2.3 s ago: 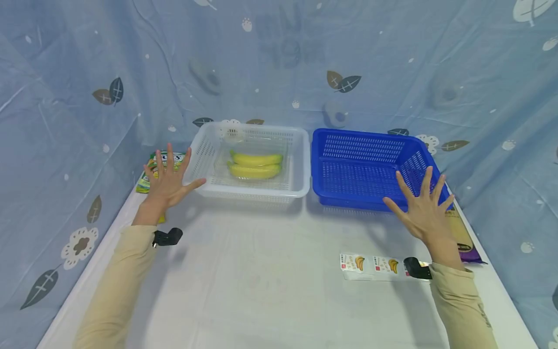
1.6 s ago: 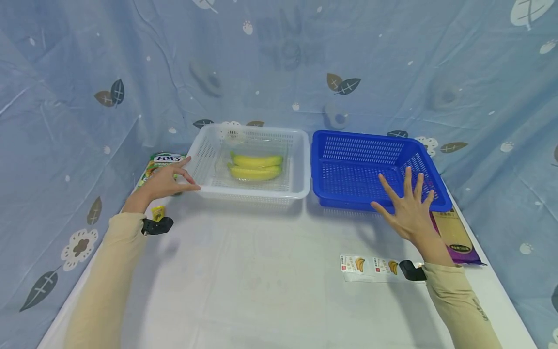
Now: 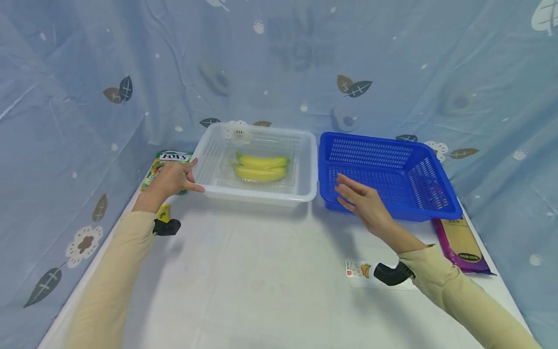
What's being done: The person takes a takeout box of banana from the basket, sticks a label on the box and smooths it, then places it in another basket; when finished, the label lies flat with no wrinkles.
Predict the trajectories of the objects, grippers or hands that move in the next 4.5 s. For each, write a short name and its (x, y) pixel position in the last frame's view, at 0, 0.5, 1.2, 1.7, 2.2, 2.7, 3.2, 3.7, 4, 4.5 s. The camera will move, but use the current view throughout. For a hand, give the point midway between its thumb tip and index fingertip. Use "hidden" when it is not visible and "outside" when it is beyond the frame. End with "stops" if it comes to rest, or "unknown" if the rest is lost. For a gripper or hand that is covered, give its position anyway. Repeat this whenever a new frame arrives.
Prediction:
right hand: (341, 181) (318, 181) (300, 169) (295, 167) (287, 166) (284, 164) (277, 163) (274, 165) stops

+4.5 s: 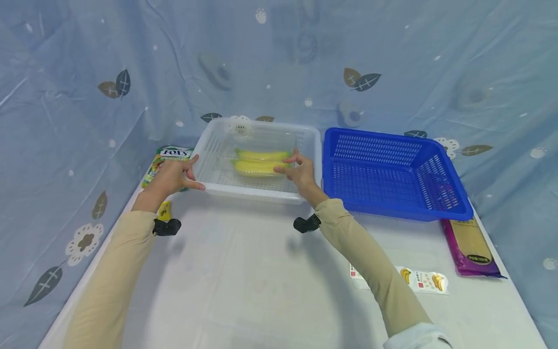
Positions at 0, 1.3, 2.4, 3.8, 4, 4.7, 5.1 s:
clear plastic box of bananas: (259, 161) (262, 157) (262, 162) (263, 172) (264, 175) (267, 188) (266, 199)
right hand: (280, 165) (286, 166) (288, 170) (292, 186) (293, 190) (298, 211) (300, 222)

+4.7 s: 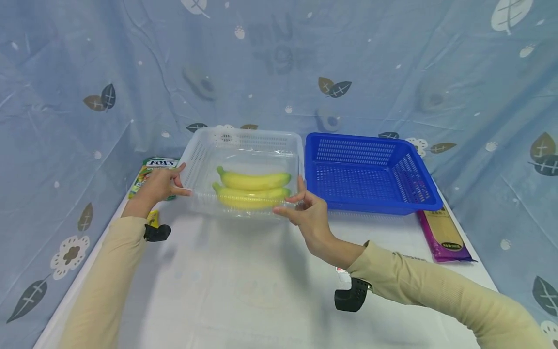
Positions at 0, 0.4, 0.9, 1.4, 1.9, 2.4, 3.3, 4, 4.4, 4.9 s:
clear plastic box of bananas: (250, 186) (250, 196) (253, 208) (255, 220) (254, 234) (252, 242) (247, 238) stops
right hand: (281, 207) (283, 217) (289, 231) (294, 245) (293, 260) (288, 271) (278, 267) (272, 265) stops

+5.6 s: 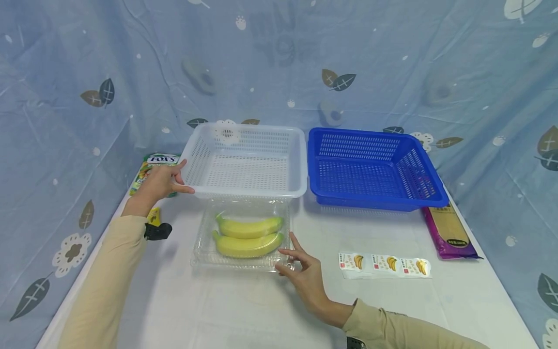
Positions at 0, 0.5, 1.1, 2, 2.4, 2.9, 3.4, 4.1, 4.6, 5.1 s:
left hand: (186, 191) (186, 191) (186, 191) (210, 198) (291, 233) (355, 261) (348, 264) stops
right hand: (278, 261) (281, 258) (304, 250) (370, 255) (378, 259) (379, 262) (374, 260) (367, 259) (363, 264) (365, 268)

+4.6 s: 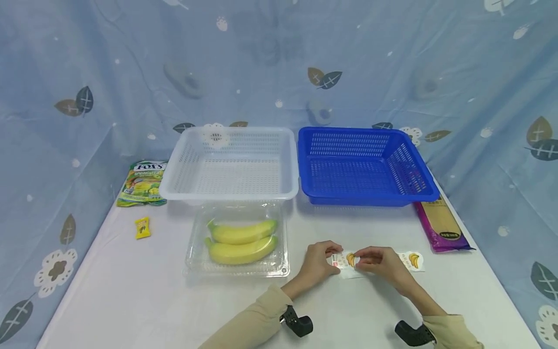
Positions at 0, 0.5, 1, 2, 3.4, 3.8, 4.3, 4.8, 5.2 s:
white banana label sticker: (345, 260) (346, 261) (355, 258) (360, 253) (352, 254) (347, 252) (334, 247) (316, 240) (298, 232)
left hand: (344, 263) (344, 263) (343, 264) (343, 260) (194, 250) (196, 259) stops
right hand: (358, 263) (360, 267) (368, 260) (371, 254) (361, 255) (356, 254) (347, 248) (329, 240) (311, 232)

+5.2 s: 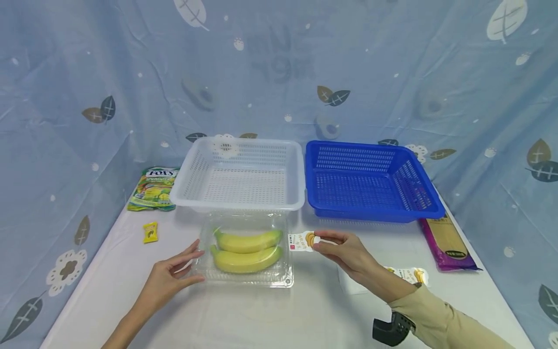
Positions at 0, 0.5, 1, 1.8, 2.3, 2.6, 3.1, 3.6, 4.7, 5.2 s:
white banana label sticker: (303, 241) (280, 235) (258, 236) (248, 241) stops
right hand: (316, 242) (292, 235) (268, 233) (251, 236) (248, 235) (240, 234) (245, 224) (245, 236) (291, 221) (369, 202)

